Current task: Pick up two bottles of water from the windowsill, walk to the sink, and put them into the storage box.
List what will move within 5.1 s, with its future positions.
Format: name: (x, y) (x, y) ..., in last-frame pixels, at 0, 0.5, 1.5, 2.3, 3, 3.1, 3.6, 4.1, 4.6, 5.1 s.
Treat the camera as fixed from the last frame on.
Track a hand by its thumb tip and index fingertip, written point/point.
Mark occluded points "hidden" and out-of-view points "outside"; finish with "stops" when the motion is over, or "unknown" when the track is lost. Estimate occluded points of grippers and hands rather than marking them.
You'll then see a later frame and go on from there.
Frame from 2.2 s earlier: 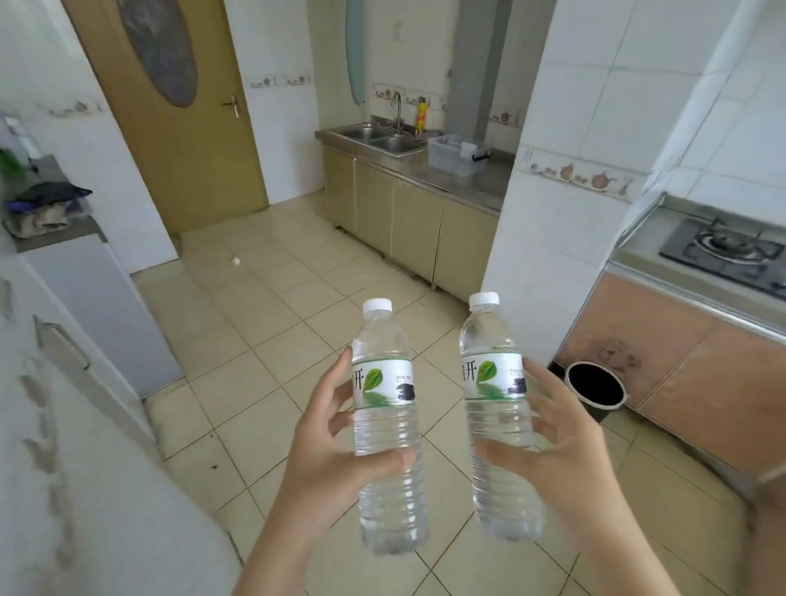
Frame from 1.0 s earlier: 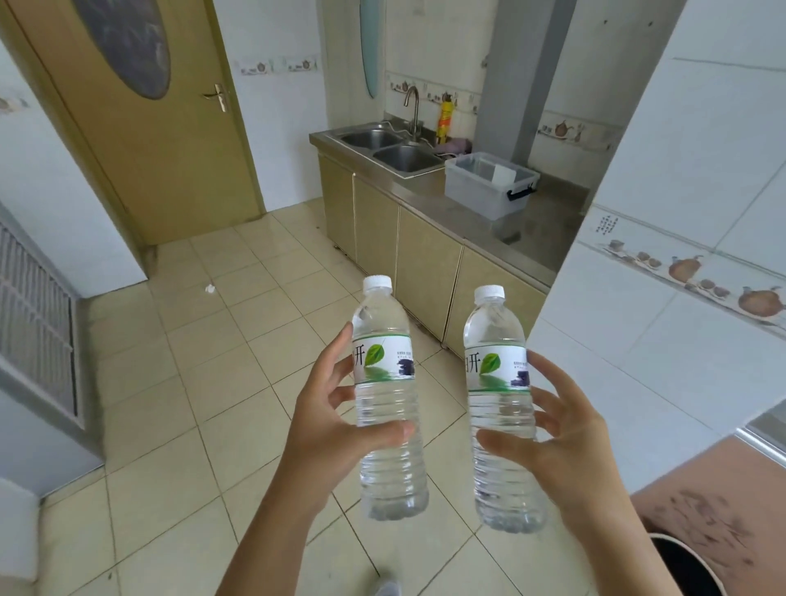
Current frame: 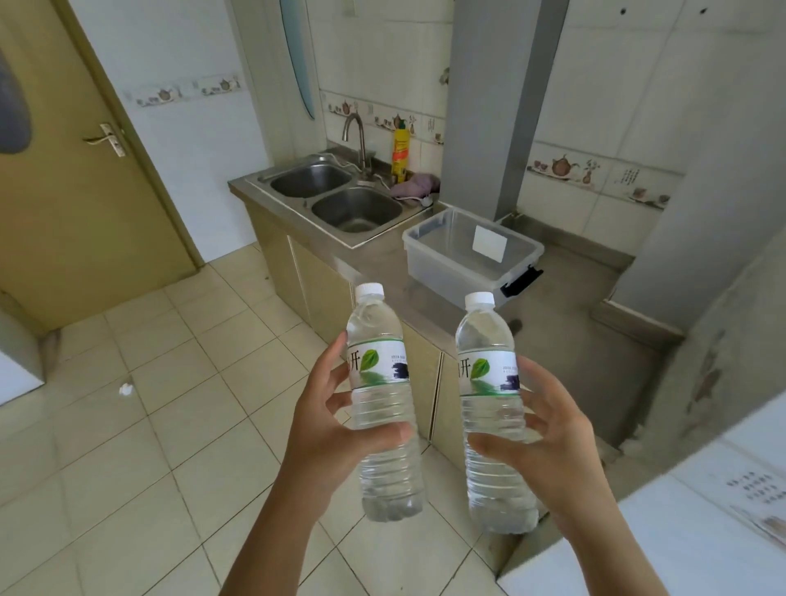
clear water bottle with white cap: (383, 403) (444, 259) (495, 223) (498, 242) (500, 239) (500, 239) (500, 239) hidden hidden hidden
clear water bottle with white cap: (493, 414) (509, 279) (521, 223) (526, 244) (522, 246) (522, 246) (522, 246) hidden hidden hidden
left hand: (413, 443)/(352, 333) (459, 274)/(437, 213) (502, 228)/(494, 202) (509, 248)/(504, 220) (505, 218)/(510, 213) (504, 225)/(513, 219) (508, 288)/(529, 281) (539, 498)/(595, 497) outside unknown
right hand: (469, 448)/(504, 365) (493, 294)/(525, 247) (507, 226)/(533, 206) (517, 246)/(535, 230) (547, 235)/(559, 237) (545, 243)/(562, 244) (520, 321)/(556, 334) (524, 552)/outside unknown

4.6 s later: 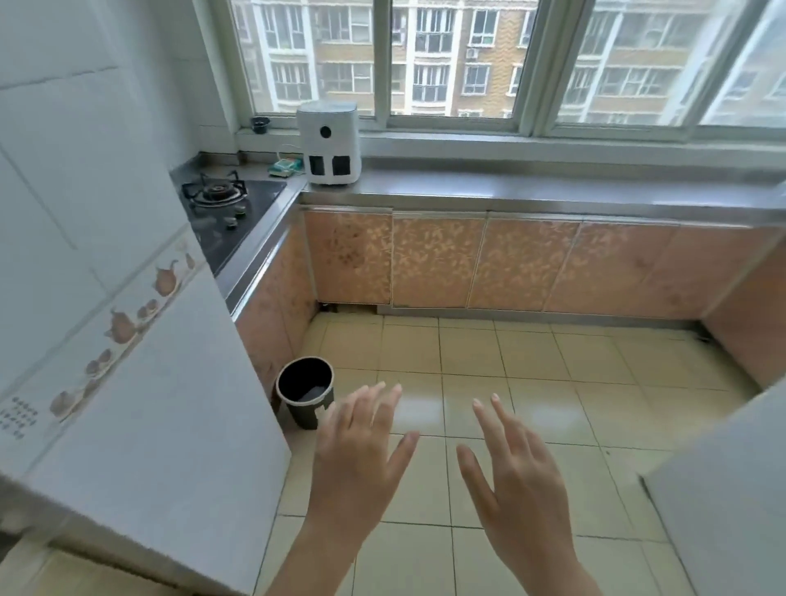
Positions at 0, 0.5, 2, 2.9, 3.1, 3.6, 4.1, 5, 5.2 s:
left hand: (412, 432)/(395, 393) (511, 314)/(499, 295) (653, 181)/(648, 177) outside outside outside outside outside outside
right hand: (466, 450)/(477, 410) (547, 332)/(557, 316) (675, 182)/(686, 182) outside outside outside outside outside outside

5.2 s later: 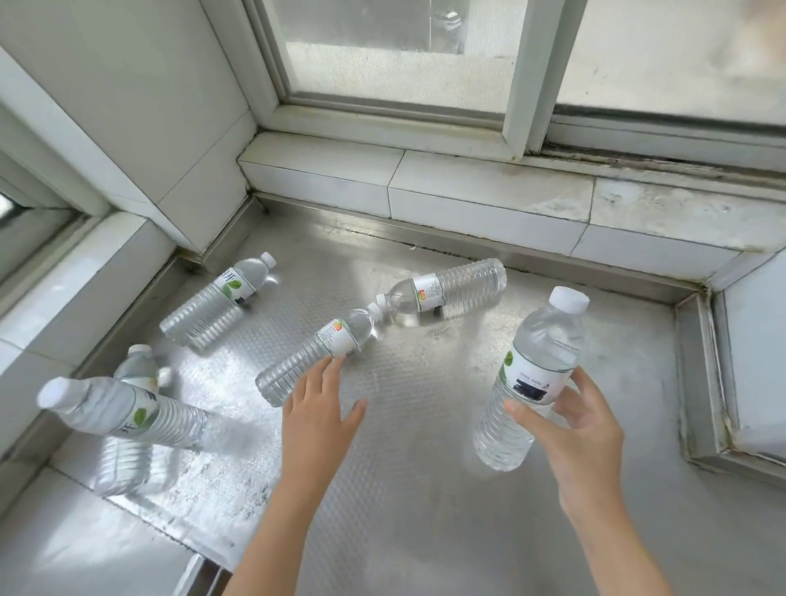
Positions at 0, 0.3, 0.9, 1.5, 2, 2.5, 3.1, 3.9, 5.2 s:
clear water bottle with white cap: (529, 381) (464, 379) (428, 398) outside hidden hidden hidden hidden hidden
clear water bottle with white cap: (321, 351) (325, 348) (320, 360) (400, 515) outside hidden hidden hidden hidden
left hand: (362, 403)/(339, 359) (334, 372)/(326, 328) (332, 380)/(313, 329) (424, 585)/(403, 442) outside unknown
right hand: (506, 408)/(546, 358) (439, 404)/(479, 353) (401, 424)/(445, 377) outside unknown

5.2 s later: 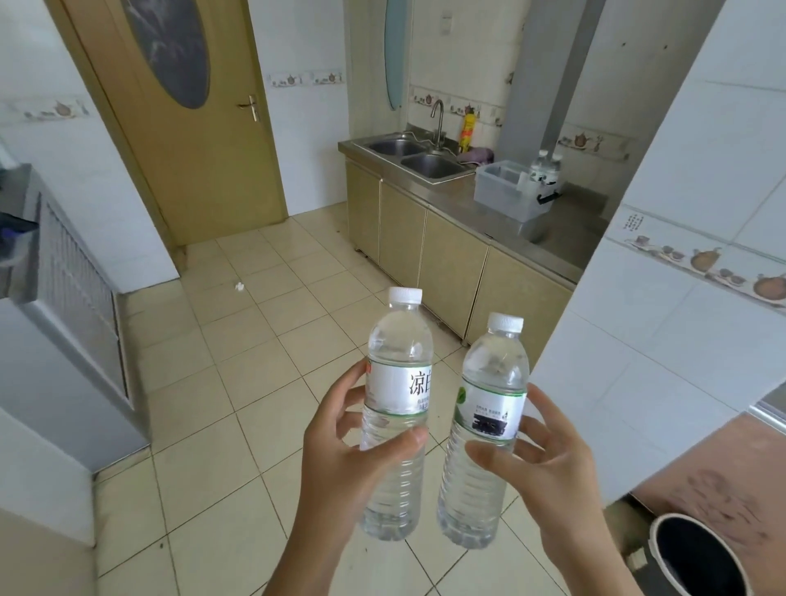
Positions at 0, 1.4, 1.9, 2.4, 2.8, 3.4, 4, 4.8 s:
clear water bottle with white cap: (484, 430) (531, 164) (542, 137) (548, 144) (547, 156) (544, 161) (542, 155) hidden
clear water bottle with white cap: (397, 414) (505, 160) (526, 138) (532, 152) (531, 170) (531, 172) hidden hidden
left hand: (425, 444)/(376, 363) (513, 169)/(502, 149) (532, 148)/(523, 129) (535, 159)/(533, 144) (534, 176)/(530, 168) (535, 180)/(532, 166) (542, 159)/(549, 154) (512, 213)/(534, 218)
right hand: (467, 452)/(512, 379) (523, 184)/(539, 166) (533, 152)/(555, 142) (537, 162)/(560, 153) (533, 177)/(555, 169) (531, 177)/(553, 176) (542, 176)/(565, 165) (502, 214)/(518, 224)

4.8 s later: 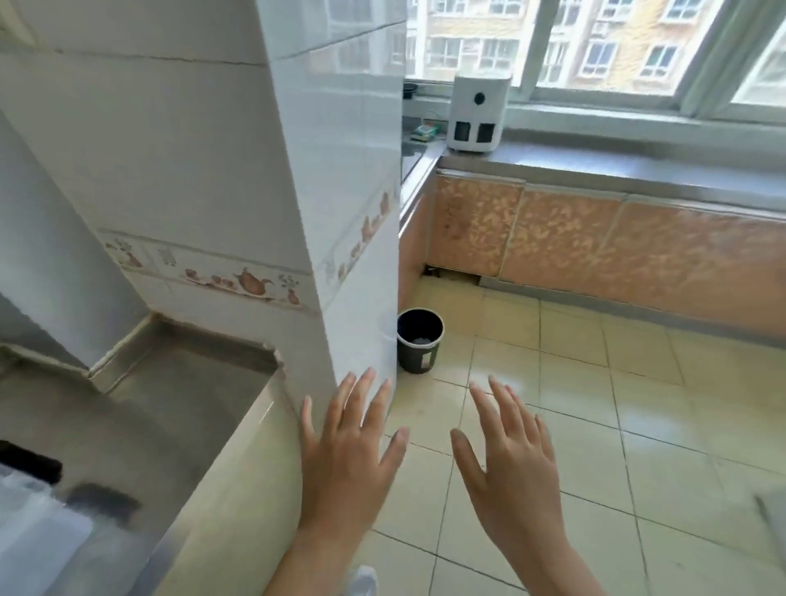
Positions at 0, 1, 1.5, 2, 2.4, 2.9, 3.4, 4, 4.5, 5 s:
left hand: (404, 430)/(388, 389) (653, 276)/(649, 257) (759, 232)/(750, 220) outside outside outside outside outside outside outside
right hand: (461, 433)/(475, 390) (694, 295)/(713, 289) outside outside outside outside outside outside outside outside

